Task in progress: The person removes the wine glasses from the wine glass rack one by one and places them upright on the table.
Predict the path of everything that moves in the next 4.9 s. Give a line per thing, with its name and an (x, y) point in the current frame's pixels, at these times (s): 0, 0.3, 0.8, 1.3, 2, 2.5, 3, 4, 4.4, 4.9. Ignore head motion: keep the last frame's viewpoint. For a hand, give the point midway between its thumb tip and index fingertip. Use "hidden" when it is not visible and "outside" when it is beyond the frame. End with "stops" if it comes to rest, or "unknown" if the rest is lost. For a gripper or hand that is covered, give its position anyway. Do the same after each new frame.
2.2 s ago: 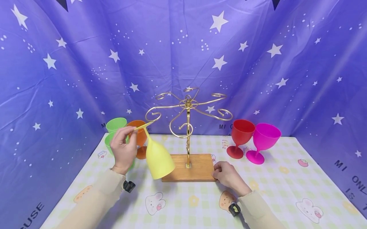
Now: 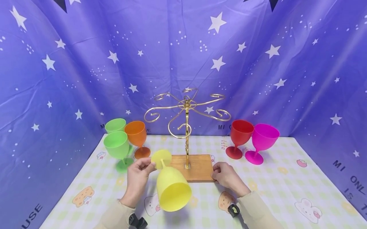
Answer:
yellow plastic wine glass: (171, 183) (173, 182) (175, 180) (176, 177) (178, 169) (181, 164) (184, 161) (194, 157) (204, 156) (211, 153)
left hand: (159, 163) (160, 165) (160, 165) (160, 165) (160, 165) (160, 166) (162, 167) (163, 168) (164, 171) (165, 174)
right hand: (219, 174) (219, 174) (219, 167) (213, 158) (198, 179) (194, 180) (199, 175) (210, 169) (218, 165) (223, 162)

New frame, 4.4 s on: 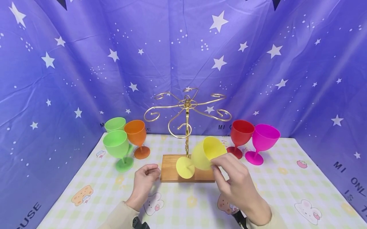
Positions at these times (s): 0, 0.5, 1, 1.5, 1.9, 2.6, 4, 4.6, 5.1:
yellow plastic wine glass: (204, 156) (211, 154) (218, 152) (228, 149) (235, 147) (243, 146) (253, 154) stops
right hand: (218, 166) (223, 162) (230, 157) (240, 151) (245, 148) (252, 146) (260, 149) (256, 151) (255, 152)

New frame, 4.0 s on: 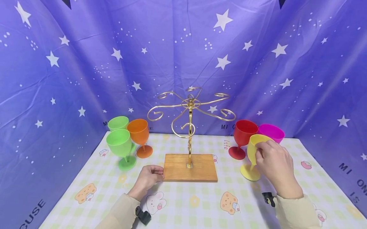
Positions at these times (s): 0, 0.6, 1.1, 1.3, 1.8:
right hand: (264, 150) (260, 152) (259, 152) (258, 152) (256, 150)

